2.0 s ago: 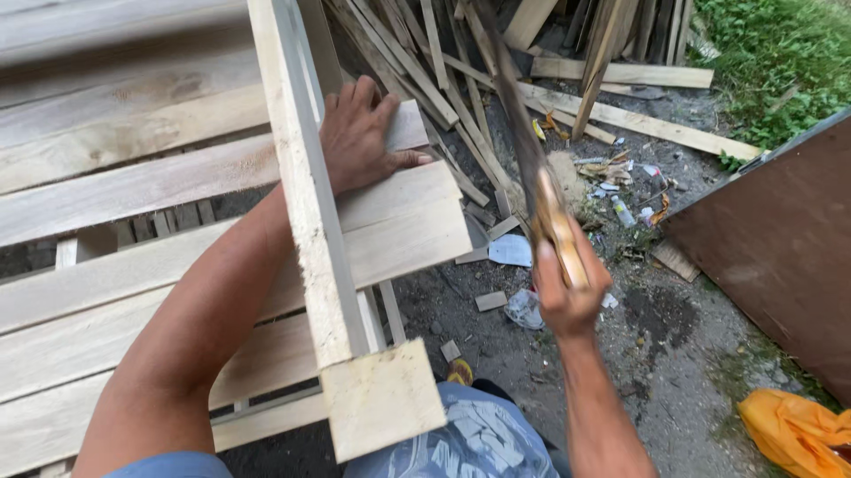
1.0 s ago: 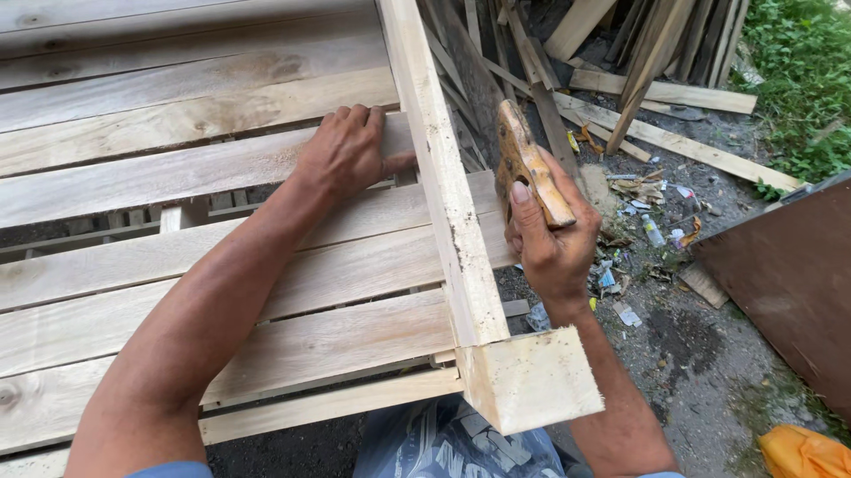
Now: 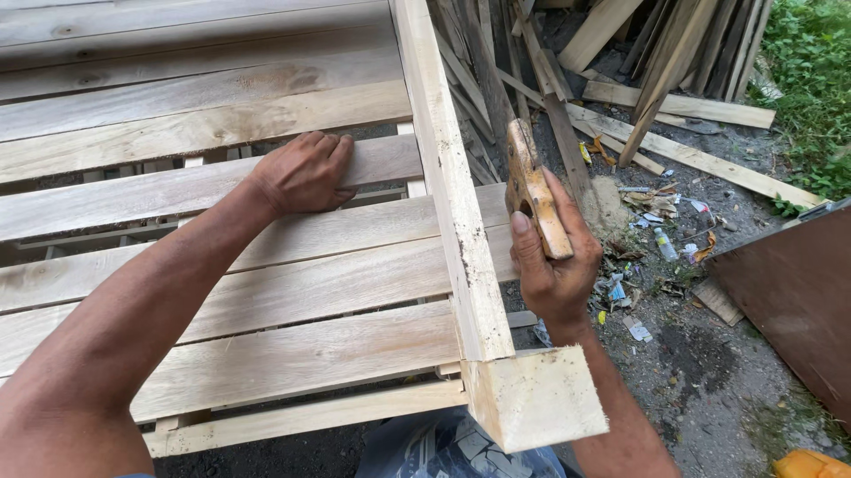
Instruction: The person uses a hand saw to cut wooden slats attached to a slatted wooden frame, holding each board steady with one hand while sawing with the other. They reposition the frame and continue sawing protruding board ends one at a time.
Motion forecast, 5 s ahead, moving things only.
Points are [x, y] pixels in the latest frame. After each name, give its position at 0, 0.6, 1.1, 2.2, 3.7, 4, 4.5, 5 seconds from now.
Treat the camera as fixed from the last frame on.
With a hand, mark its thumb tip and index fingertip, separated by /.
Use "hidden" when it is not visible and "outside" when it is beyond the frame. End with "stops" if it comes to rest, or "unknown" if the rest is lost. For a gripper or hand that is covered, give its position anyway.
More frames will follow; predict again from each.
hand saw with wooden handle: [516, 133] [496, 153] [507, 154] [508, 92] [510, 91] [500, 94] [506, 91] [514, 95]
greyish wooden slat: [206, 187] [218, 171] [210, 166] stops
narrow pale wooden slat: [273, 239] [273, 239] [243, 248] [190, 223] [220, 216] [185, 221] [73, 240] [103, 244]
left hand: [357, 192]/[344, 136] [385, 177]/[353, 144] [428, 229]/[383, 219] [353, 224]/[342, 181] [376, 213]/[337, 183] [389, 210]/[350, 178] [390, 213]/[349, 176] [392, 222]/[348, 190]
right hand: [520, 216]/[541, 171] [508, 225]/[521, 183] [526, 228]/[532, 183] [486, 179]/[474, 144] [481, 205]/[475, 142] [481, 192]/[475, 148] [500, 171]/[491, 152] [505, 163]/[494, 148]

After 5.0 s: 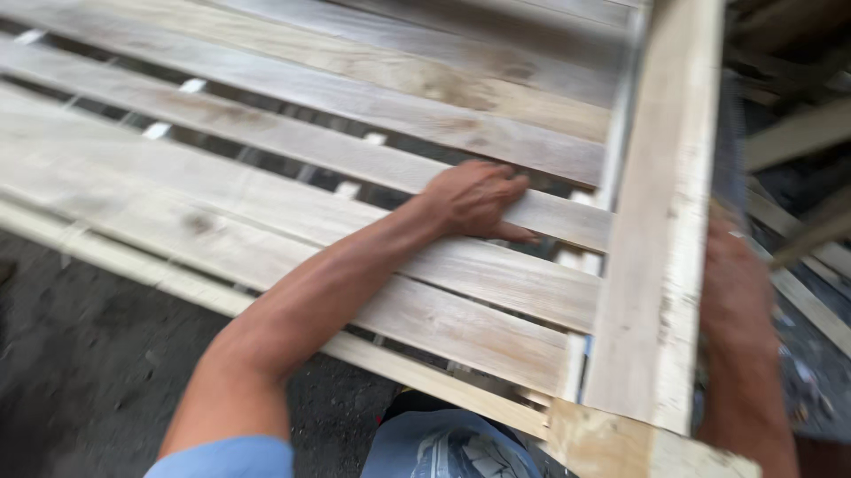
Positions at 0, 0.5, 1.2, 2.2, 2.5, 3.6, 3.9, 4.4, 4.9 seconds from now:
hand saw with wooden handle: [729, 186] [730, 179] [701, 188] [684, 217] [686, 223] [839, 352] [794, 338] [730, 369] [759, 418]
narrow pale wooden slat: [306, 143] [380, 154] [387, 158] [409, 166] [412, 166] [499, 175] [510, 186] stops
left hand: [537, 244]/[506, 194] [535, 234]/[503, 192] [560, 242]/[551, 195] [583, 200]/[557, 209] [583, 198]/[565, 202] [735, 236]/[698, 235] [737, 233]/[695, 233] [733, 233]/[690, 235] [728, 232]/[686, 232]
right hand: [677, 245]/[671, 225] [661, 249]/[663, 215] [624, 274]/[639, 245] [626, 286]/[643, 259] [641, 280]/[655, 260] [813, 469]/[842, 434] [770, 445]/[794, 410] outside/[735, 464] outside/[790, 477]

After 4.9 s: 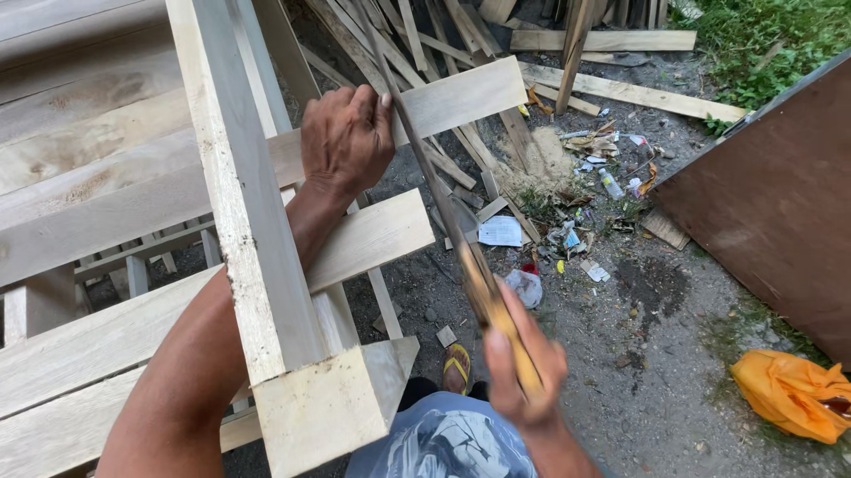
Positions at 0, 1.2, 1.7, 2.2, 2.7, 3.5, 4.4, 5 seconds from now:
hand saw with wooden handle: [459, 239] [432, 179] [459, 244] [476, 280] [468, 261] [459, 250] [390, 112] [330, 111]
narrow pale wooden slat: [179, 195] [173, 193] [174, 190] [171, 191] [176, 191] [177, 192] [124, 218] [49, 248]
left hand: [389, 98]/[373, 118] [380, 104]/[370, 113] [380, 106]/[372, 120] [378, 106]/[369, 114] [383, 102]/[375, 118] [377, 99]/[373, 114] [348, 189]/[316, 138] [273, 212]/[227, 176]
right hand: [494, 314]/[504, 265] [473, 277]/[483, 233] [495, 324]/[506, 278] [511, 347]/[522, 299] [508, 334]/[514, 286] [495, 327]/[501, 278] [436, 171]/[438, 141] [329, 188]/[341, 98]

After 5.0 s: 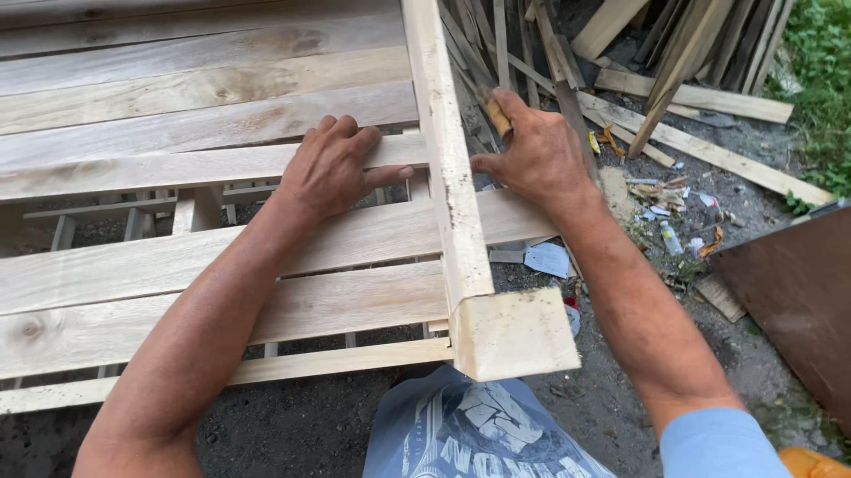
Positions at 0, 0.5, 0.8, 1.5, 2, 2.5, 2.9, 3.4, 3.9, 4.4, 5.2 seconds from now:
hand saw with wooden handle: [489, 100] hidden hidden hidden [485, 96] [518, 108] [499, 88] [505, 89] [543, 99] [544, 94] [541, 222]
narrow pale wooden slat: [226, 165] [196, 176] [201, 179] [206, 176] [223, 159] stops
wide pale wooden slat: [186, 263] [186, 263] [186, 263] [186, 263] [197, 261] [225, 262] [140, 254] [163, 241] [231, 236] [246, 227] [266, 223]
left hand: [411, 179]/[371, 139] [352, 182]/[326, 132] [319, 161]/[335, 133] [324, 165]/[339, 141] [403, 231]/[370, 216] [410, 262]/[376, 203] [412, 228]/[374, 166] [410, 224]/[378, 164] [417, 164]/[397, 192] [425, 174]/[395, 208] [422, 172]/[405, 200]
right hand: [466, 168]/[501, 90] [456, 150]/[459, 117] [458, 158]/[464, 129] [462, 154]/[472, 155] [494, 137]/[503, 112] [513, 144]/[525, 117] [506, 125]/[518, 101] [510, 124]/[520, 105] [539, 142]/[562, 119] [538, 145]/[565, 121] [575, 322]/[598, 275]

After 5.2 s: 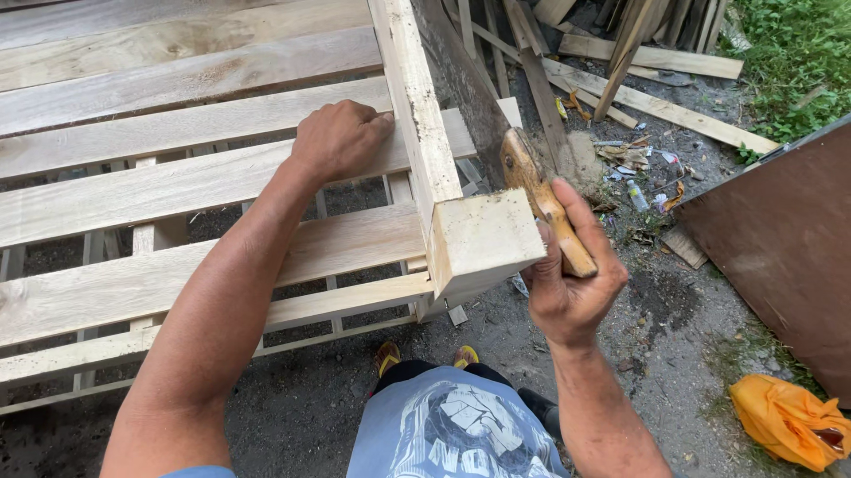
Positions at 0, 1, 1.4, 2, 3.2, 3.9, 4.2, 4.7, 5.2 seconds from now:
hand saw with wooden handle: [505, 139] [517, 144] [585, 141] [593, 128] [559, 232] [555, 205] [540, 180] [540, 189] [559, 223]
wide pale wooden slat: [233, 175] [234, 179] [246, 172] [232, 200] [324, 136] stops
left hand: [389, 117]/[375, 150] [392, 115]/[380, 139] [421, 133]/[401, 142] [452, 132]/[426, 151] [495, 79]/[466, 100] [499, 81]/[471, 103] [493, 75]/[472, 97] [488, 78]/[467, 102] [485, 71]/[465, 93]
right hand: [543, 230]/[562, 188] [562, 245]/[557, 191] [616, 244]/[616, 189] [638, 234]/[631, 177] [593, 328]/[599, 276] [576, 281]/[587, 230] [558, 275]/[573, 232] [563, 283]/[573, 238] [577, 296]/[586, 244]

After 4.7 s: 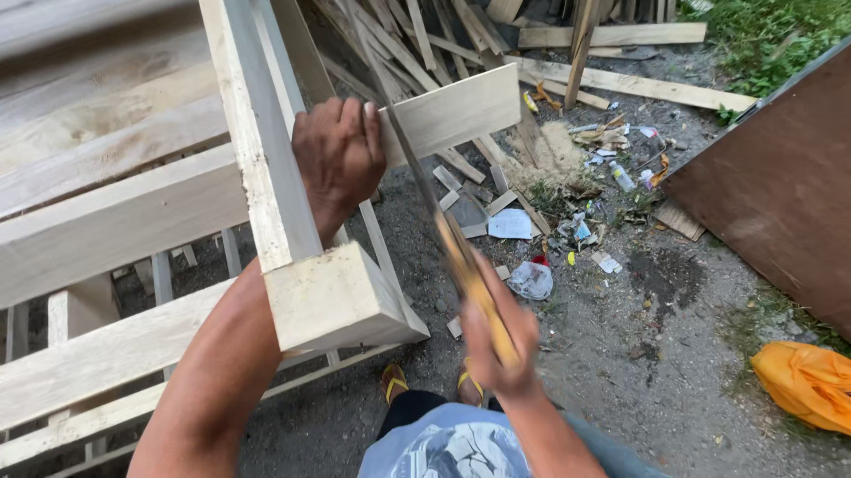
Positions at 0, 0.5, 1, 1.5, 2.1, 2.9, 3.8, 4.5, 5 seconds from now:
hand saw with wooden handle: [436, 212] [445, 249] [462, 289] [458, 280] [439, 216] [462, 285] [422, 103] [339, 83] hidden
wide pale wooden slat: [206, 199] [208, 197] [209, 199] [206, 194] [199, 189] [209, 191] [182, 195] [20, 257] outside
left hand: [373, 109]/[363, 133] [369, 102]/[361, 124] [372, 100]/[364, 126] [376, 102]/[367, 131] [375, 97]/[365, 131] [367, 96]/[361, 125] [373, 100]/[362, 116] [254, 222]/[204, 167] [187, 265]/[134, 206]
right hand: [474, 304]/[480, 255] [471, 323]/[477, 266] [491, 360]/[500, 310] [486, 341]/[497, 296] [463, 281]/[472, 239] [504, 368]/[512, 318] [453, 184]/[449, 145] [355, 134]/[379, 94] [274, 170]/[324, 168]

